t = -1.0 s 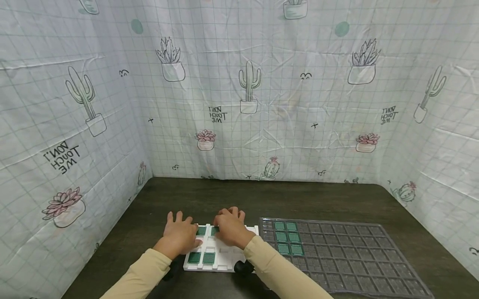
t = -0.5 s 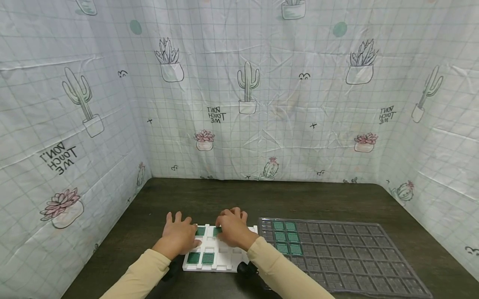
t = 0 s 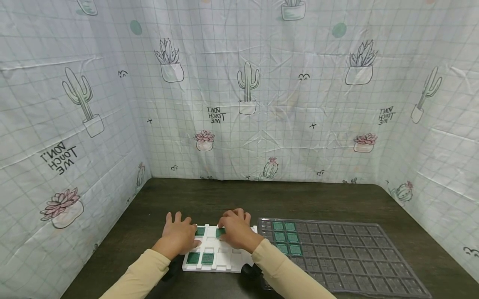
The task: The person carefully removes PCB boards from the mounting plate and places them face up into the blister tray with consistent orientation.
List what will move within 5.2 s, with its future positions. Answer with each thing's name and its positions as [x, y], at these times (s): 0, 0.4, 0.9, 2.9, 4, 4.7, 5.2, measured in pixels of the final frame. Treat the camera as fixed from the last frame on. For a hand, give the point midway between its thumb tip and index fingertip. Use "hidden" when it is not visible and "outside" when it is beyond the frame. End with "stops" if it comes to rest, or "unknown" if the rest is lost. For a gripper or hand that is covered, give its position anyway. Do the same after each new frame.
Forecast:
small green square PCB: [221, 233] [222, 234] [225, 234] [248, 242] [261, 245] [269, 247] [273, 247]
right hand: [222, 235] [223, 235] [228, 235] [250, 245] [261, 249] [270, 250] [275, 250]

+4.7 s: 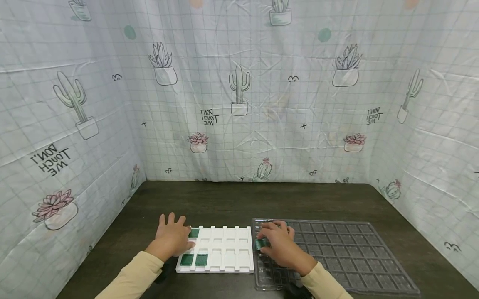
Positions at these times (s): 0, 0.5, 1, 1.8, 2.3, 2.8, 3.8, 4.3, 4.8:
small green square PCB: [261, 243] [265, 243] [278, 239] [293, 242] [301, 246] stops
right hand: [262, 247] [267, 246] [280, 243] [295, 245] [302, 249] [304, 249] [298, 248] [283, 252] [273, 253]

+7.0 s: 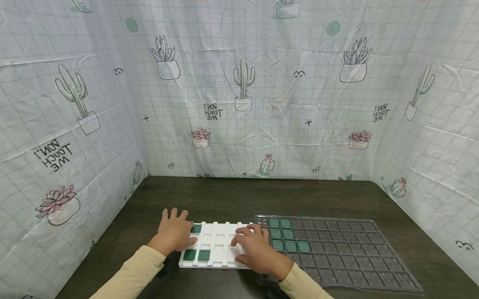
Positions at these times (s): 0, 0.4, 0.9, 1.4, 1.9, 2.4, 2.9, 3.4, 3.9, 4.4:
right hand: [236, 255] [232, 256] [228, 256] [220, 257] [212, 257] [208, 258] stops

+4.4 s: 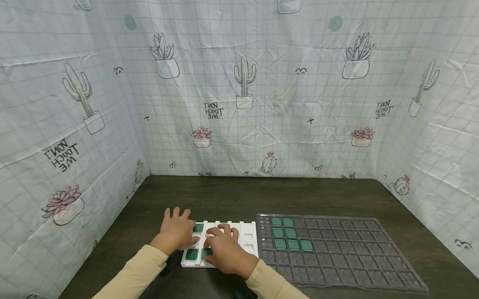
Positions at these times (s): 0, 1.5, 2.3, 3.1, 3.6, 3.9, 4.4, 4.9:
small green square PCB: [207, 253] [220, 255] [229, 253] [242, 252] [250, 252] [253, 252] [259, 253] [263, 252]
right hand: [208, 257] [221, 258] [230, 257] [243, 256] [250, 256] [254, 256] [259, 258] [262, 257]

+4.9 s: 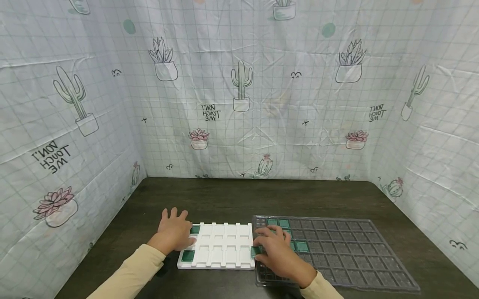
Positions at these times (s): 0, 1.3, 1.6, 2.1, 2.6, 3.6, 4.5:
small green square PCB: [257, 251] [275, 254] [278, 256] [280, 257] [279, 257] hidden hidden
right hand: [257, 256] [276, 258] [279, 260] [280, 261] [279, 259] [264, 252] [243, 247]

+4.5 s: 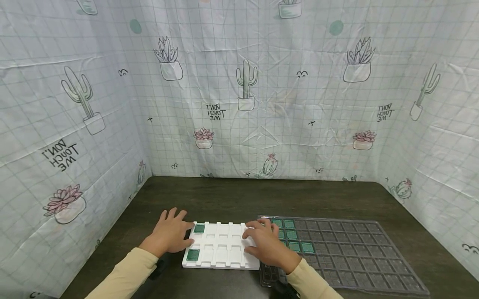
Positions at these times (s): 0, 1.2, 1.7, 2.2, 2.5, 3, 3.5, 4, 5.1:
small green square PCB: [199, 228] [199, 228] [199, 228] [199, 228] [199, 228] [199, 228] [199, 227] [200, 227] [212, 231]
right hand: [247, 247] [226, 239] [218, 234] [213, 231] [209, 230] [204, 229] [201, 229] [201, 229] [213, 232]

